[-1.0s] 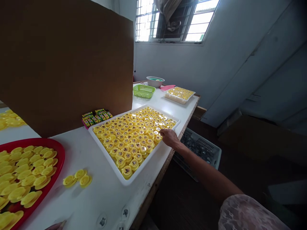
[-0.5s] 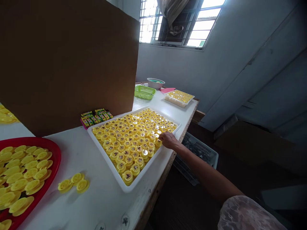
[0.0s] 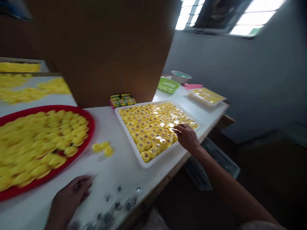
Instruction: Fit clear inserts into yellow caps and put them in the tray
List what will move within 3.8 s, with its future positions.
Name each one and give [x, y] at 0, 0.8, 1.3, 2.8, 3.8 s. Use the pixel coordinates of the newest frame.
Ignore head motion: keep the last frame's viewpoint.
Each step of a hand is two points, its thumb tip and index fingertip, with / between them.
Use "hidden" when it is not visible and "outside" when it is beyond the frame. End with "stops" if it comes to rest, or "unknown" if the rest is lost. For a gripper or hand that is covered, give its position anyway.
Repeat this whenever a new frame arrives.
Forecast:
yellow cap: [108, 151] [94, 169] [91, 174] [96, 173] [94, 179]
clear printed insert: [108, 198] [108, 198] hidden [111, 164] [99, 174]
left hand: [93, 179]/[90, 179] [88, 180]/[88, 177] [82, 181]/[85, 175] [92, 178]/[102, 168] [87, 181]/[93, 176]
right hand: [174, 131]/[171, 130] [102, 171]/[98, 165] [100, 198]/[99, 202] [105, 170]/[104, 164] [96, 180]/[95, 177]

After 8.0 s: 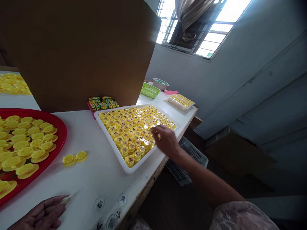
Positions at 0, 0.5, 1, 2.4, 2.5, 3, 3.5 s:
clear printed insert: [99, 204] [92, 207] hidden [58, 191] [55, 192] [65, 187] [70, 180]
right hand: [152, 135]/[149, 137] [106, 212]/[101, 212] unknown

